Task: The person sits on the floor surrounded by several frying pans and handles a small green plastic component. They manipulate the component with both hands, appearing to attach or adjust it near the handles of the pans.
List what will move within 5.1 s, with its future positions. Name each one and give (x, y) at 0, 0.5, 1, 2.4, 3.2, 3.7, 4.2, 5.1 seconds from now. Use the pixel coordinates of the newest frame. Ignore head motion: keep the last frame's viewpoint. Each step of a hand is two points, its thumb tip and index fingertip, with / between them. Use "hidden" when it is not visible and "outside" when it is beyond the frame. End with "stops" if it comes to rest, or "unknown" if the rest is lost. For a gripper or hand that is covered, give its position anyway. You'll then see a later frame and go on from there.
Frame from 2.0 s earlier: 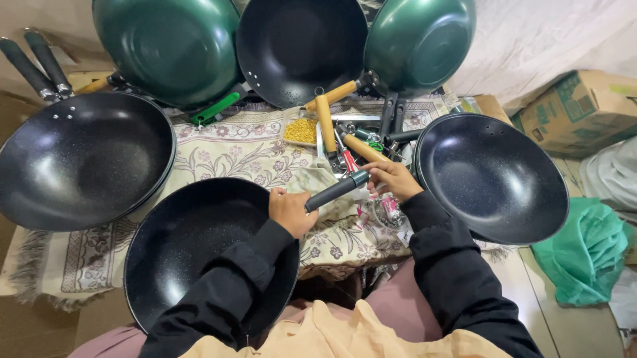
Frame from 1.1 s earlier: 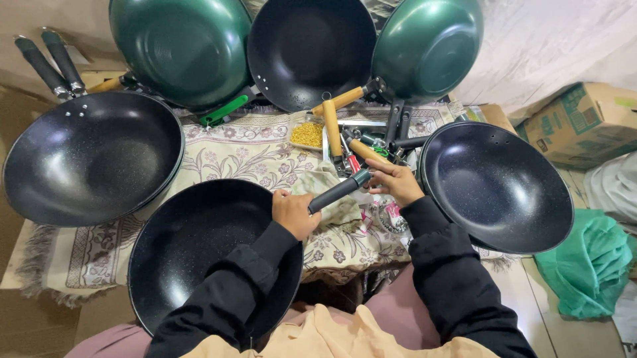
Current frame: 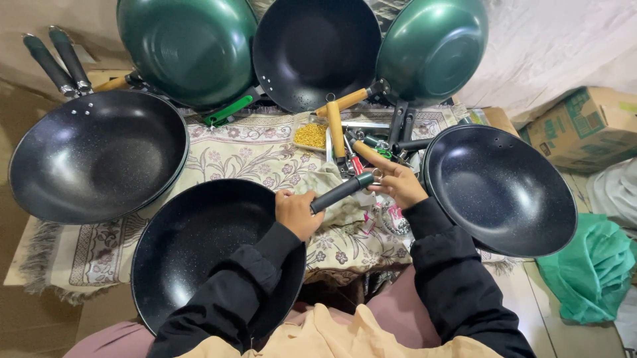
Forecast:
black wok with dark green-tipped handle: (219, 259) (218, 256) (215, 258) (207, 261) stops
left hand: (322, 213)/(314, 203) (324, 211)/(315, 202) (356, 201)/(352, 171) (357, 191)/(345, 181) stops
right hand: (374, 180)/(365, 150) (372, 179)/(366, 155) (368, 179)/(364, 154) (379, 166)/(371, 157) (376, 165)/(369, 156) stops

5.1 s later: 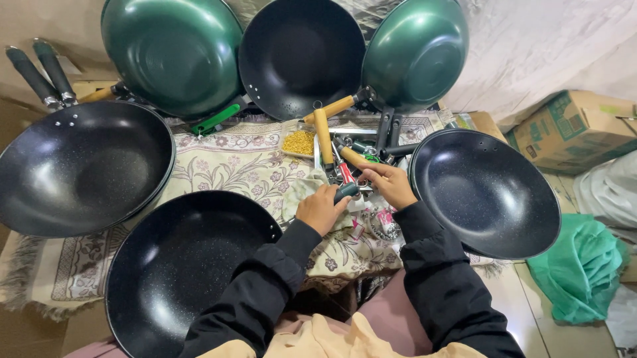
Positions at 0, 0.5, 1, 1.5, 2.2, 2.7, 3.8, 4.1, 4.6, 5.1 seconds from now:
right hand: (362, 170)/(358, 164) (363, 169)/(356, 166) (365, 169)/(358, 167) (360, 171)/(353, 165) (362, 172)/(357, 168) (365, 171)/(358, 166) (362, 179)/(360, 172) (362, 191)/(360, 175) (361, 179)/(360, 174) (366, 185)/(363, 174)

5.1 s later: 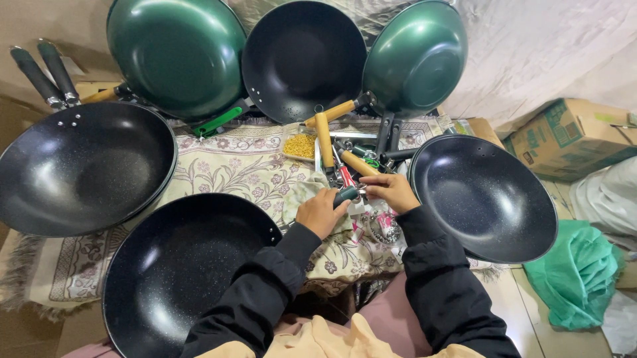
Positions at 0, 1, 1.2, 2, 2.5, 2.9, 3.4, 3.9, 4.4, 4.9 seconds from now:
left hand: (349, 202)/(336, 194) (348, 203)/(336, 196) (348, 203)/(336, 195) (302, 220)/(287, 219) (302, 220)/(287, 221) (300, 219)/(286, 222) (300, 219)/(286, 220) (299, 219)/(286, 222) (300, 219)/(287, 220) (301, 220)/(294, 214)
right hand: (366, 188)/(363, 178) (362, 184)/(360, 177) (363, 184)/(361, 179) (359, 185)/(355, 177) (359, 183)/(357, 177) (357, 188)/(354, 181) (356, 179)/(352, 176) (359, 196)/(351, 181) (359, 179)/(353, 175) (355, 188)/(352, 173)

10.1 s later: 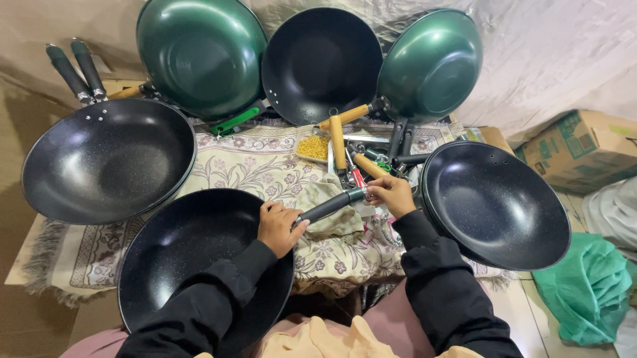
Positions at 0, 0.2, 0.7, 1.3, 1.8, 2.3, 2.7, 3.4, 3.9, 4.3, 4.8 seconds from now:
black wok with dark green-tipped handle: (207, 266) (206, 266) (207, 266) (206, 266) (207, 265) (209, 266) (208, 266) (216, 263) stops
right hand: (368, 189)/(368, 184) (364, 199)/(363, 186) (363, 189)/(363, 180) (367, 200)/(359, 180) (367, 195)/(361, 182) (370, 181)/(363, 172) (365, 186)/(363, 160) (371, 177)/(365, 170) (376, 182)/(373, 162) (375, 182)/(372, 164) (380, 189)/(376, 170)

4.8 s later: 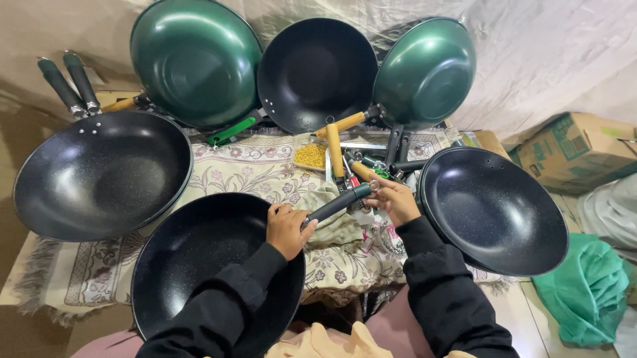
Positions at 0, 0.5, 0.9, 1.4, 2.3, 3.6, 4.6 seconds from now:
left hand: (316, 222)/(308, 216) (316, 222)/(308, 216) (316, 222)/(308, 216) (316, 222)/(307, 217) (316, 223)/(308, 217) (316, 223)/(308, 218) (342, 217)/(330, 197)
right hand: (376, 192)/(371, 174) (375, 183)/(372, 173) (377, 178)/(371, 176) (374, 178)/(370, 182) (375, 188)/(372, 172) (374, 188)/(370, 171) (368, 190)/(363, 175)

